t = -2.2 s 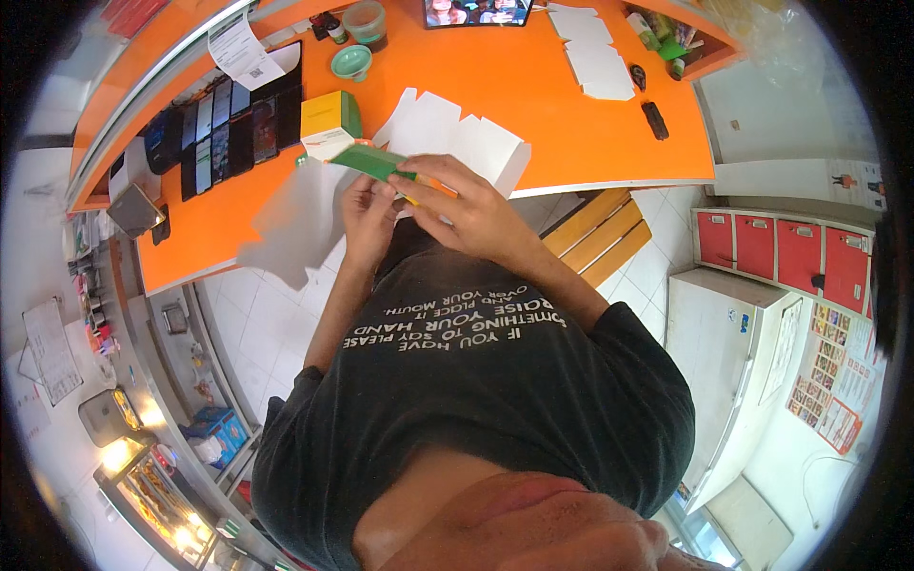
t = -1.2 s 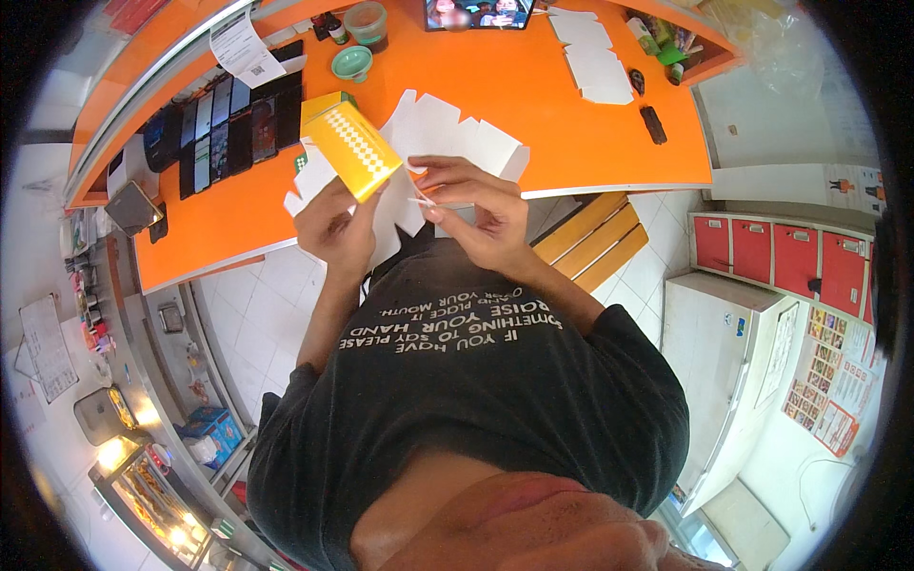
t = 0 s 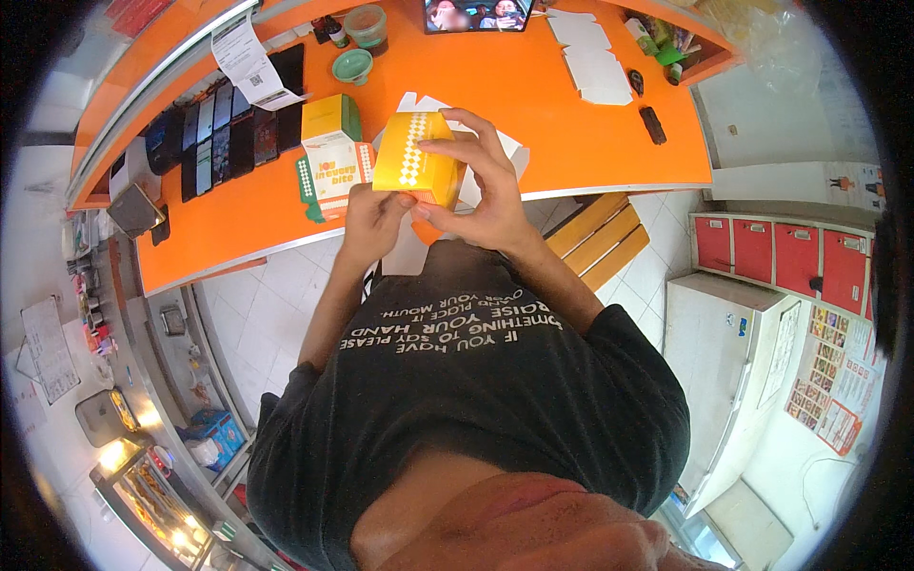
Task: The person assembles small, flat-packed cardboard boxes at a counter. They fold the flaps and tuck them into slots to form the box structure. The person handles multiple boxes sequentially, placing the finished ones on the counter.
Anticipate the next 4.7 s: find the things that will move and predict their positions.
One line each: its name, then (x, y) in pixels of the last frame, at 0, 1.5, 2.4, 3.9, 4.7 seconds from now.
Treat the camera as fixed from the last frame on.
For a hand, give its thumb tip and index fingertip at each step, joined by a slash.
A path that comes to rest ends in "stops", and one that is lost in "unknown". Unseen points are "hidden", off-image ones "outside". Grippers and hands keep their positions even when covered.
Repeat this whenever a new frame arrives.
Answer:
yellow, green and orange printed cardboard box: (414, 168) (390, 157) (372, 176) (340, 134) (340, 134)
yellow, green and orange printed cardboard box: (464, 140) (464, 140) (464, 140) (466, 133) (378, 207)
left hand: (412, 197)/(417, 183) (413, 188)/(407, 158) (327, 191)/(368, 163) (411, 184)/(410, 168) (366, 171)/(354, 148)
right hand: (422, 211)/(423, 149) (435, 166)/(432, 158) (404, 160)/(420, 87) (508, 149)/(504, 129) (423, 192)/(422, 174)

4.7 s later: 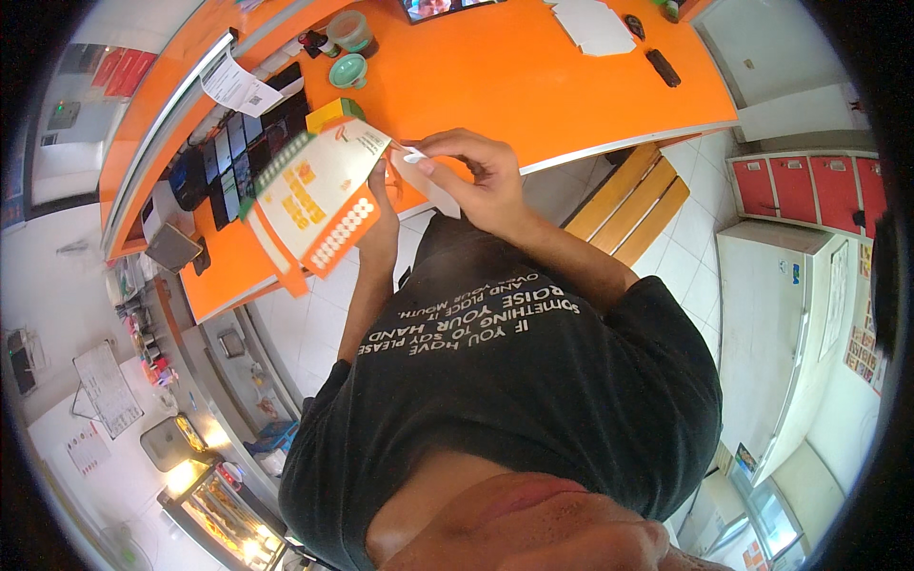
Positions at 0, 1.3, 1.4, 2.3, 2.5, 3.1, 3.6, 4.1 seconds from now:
yellow, green and orange printed cardboard box: (336, 193) (345, 170) (353, 153) (327, 167) (331, 161) (330, 176) (323, 199) (360, 180)
left hand: (370, 166)/(357, 148) (390, 196)/(385, 163) (397, 201)/(391, 170) (367, 188)/(345, 171) (357, 180)/(349, 162) (383, 190)/(374, 173) (358, 182)/(368, 163) (316, 188)/(338, 148)
right hand: (422, 174)/(416, 157) (401, 186)/(386, 167) (404, 184)/(387, 162) (411, 176)/(392, 140) (404, 196)/(388, 167) (397, 185)/(392, 180) (387, 212)/(366, 185) (422, 178)/(407, 162)

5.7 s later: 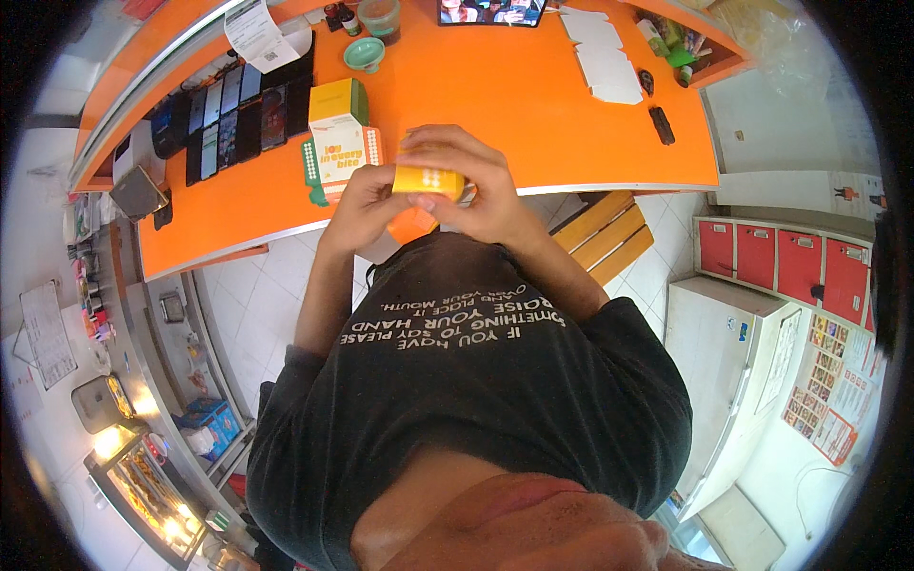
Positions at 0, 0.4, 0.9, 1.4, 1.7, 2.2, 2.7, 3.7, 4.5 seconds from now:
yellow, green and orange printed cardboard box: (426, 188) (385, 140) (351, 141) (370, 157) (369, 178) (329, 145) (342, 138) stops
stack of flat white box blanks: (603, 57) (603, 57) (603, 57) (603, 57) (603, 57) (603, 57) (603, 57) (608, 64) (565, 129)
left hand: (420, 197)/(430, 179) (363, 177)/(372, 161) (373, 169)/(369, 147) (396, 166)/(382, 141) (382, 164)/(388, 143) (282, 182)/(315, 144) (381, 175)/(344, 154) (356, 215)/(341, 196) (439, 138)/(419, 103)
right hand: (417, 199)/(408, 152) (412, 200)/(428, 119) (418, 174)/(422, 153) (408, 170)/(404, 163) (398, 164)/(388, 143) (331, 122)/(325, 68) (339, 135)/(322, 96) (615, 96)/(626, 102) (598, 199)/(592, 162)

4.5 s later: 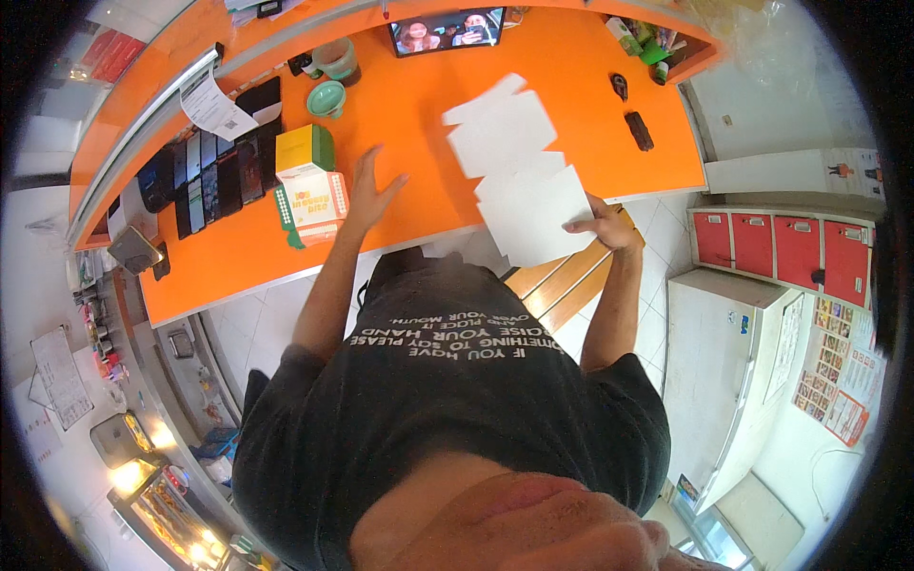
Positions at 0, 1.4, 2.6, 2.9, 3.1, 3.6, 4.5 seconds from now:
stack of flat white box blanks: (520, 171) (434, 206) (432, 213) (503, 223) stops
printed cardboard box blank with white inside: hidden hidden hidden (436, 192) (401, 161) (402, 222) (409, 256)
left hand: (407, 181)/(383, 147) (392, 214)/(380, 200) (432, 223)/(420, 199) (420, 238)/(412, 221) (410, 224)/(399, 207) (374, 244)/(377, 226) (385, 287)/(392, 280)
right hand: (571, 226)/(564, 186) (487, 182)/(488, 155) (473, 179)/(469, 154) (484, 167)/(481, 159) (471, 174)/(469, 164) (425, 239)/(415, 222) (418, 260)/(409, 245)

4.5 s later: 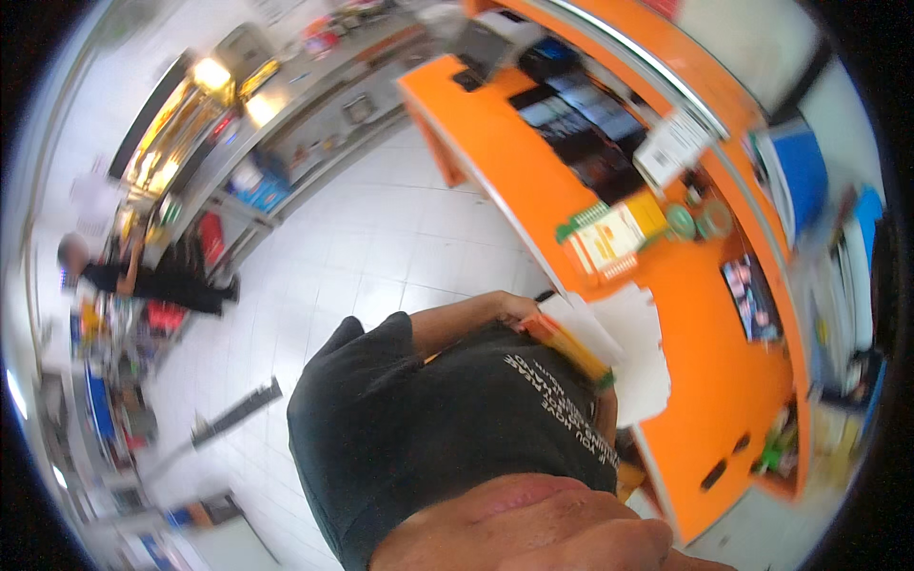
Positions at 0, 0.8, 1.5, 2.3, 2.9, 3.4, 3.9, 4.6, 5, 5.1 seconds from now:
printed cardboard box blank with white inside: (574, 340) (498, 295) (446, 246) (607, 363) (662, 340) (666, 325) (663, 292) (625, 319) (625, 340) (625, 338)
left hand: (541, 330)/(544, 331) (474, 302)/(485, 298) (429, 238)/(439, 235) (540, 383)/(550, 378) (613, 364)/(622, 333) (623, 354)/(643, 322) (628, 357)/(633, 340) (617, 376)/(616, 363) (610, 359)/(599, 370) (606, 360)/(596, 366)
right hand: (576, 350)/(580, 335) (516, 312)/(525, 291) (473, 291)/(490, 267) (574, 430)/(585, 410) (633, 394)/(649, 380) (630, 373)/(650, 361) (653, 381)/(666, 370) (644, 358)/(655, 347) (602, 371)/(614, 359) (603, 373)/(611, 363)

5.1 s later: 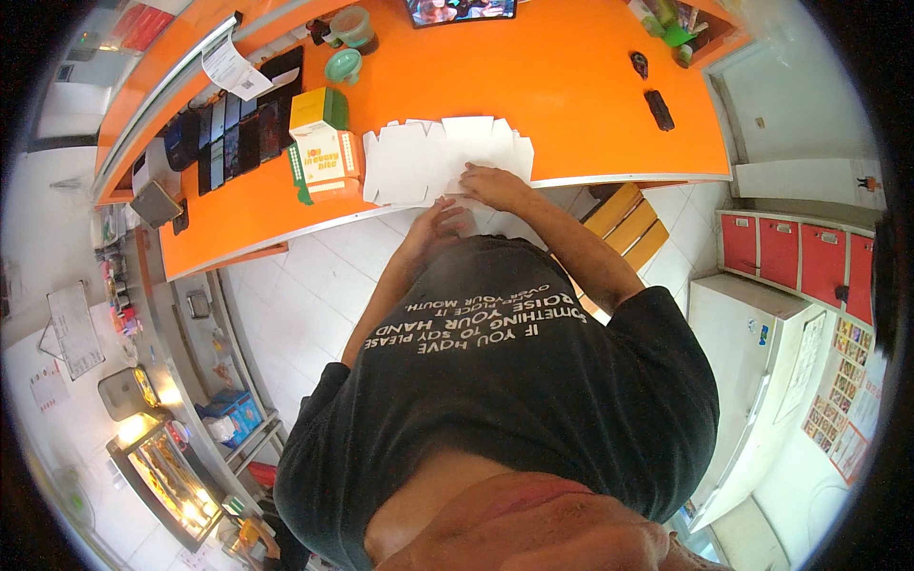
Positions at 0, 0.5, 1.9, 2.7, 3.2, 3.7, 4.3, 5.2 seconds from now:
printed cardboard box blank with white inside: (443, 160) (438, 161) (370, 144) (377, 227) (375, 189) (382, 145) (396, 161) (373, 194)
left hand: (440, 197)/(455, 202) (440, 191)/(456, 191) (393, 171)/(388, 153) (411, 162)/(402, 139) (427, 199)/(429, 177) (391, 178)/(365, 156) (409, 173)/(401, 152) (417, 186)/(409, 169)
right hand: (467, 197)/(464, 184) (464, 168)/(468, 168) (455, 183)/(449, 177) (443, 200)/(432, 184) (443, 203)/(430, 176) (448, 183)/(453, 142) (442, 197)/(440, 174) (431, 213)/(430, 197)

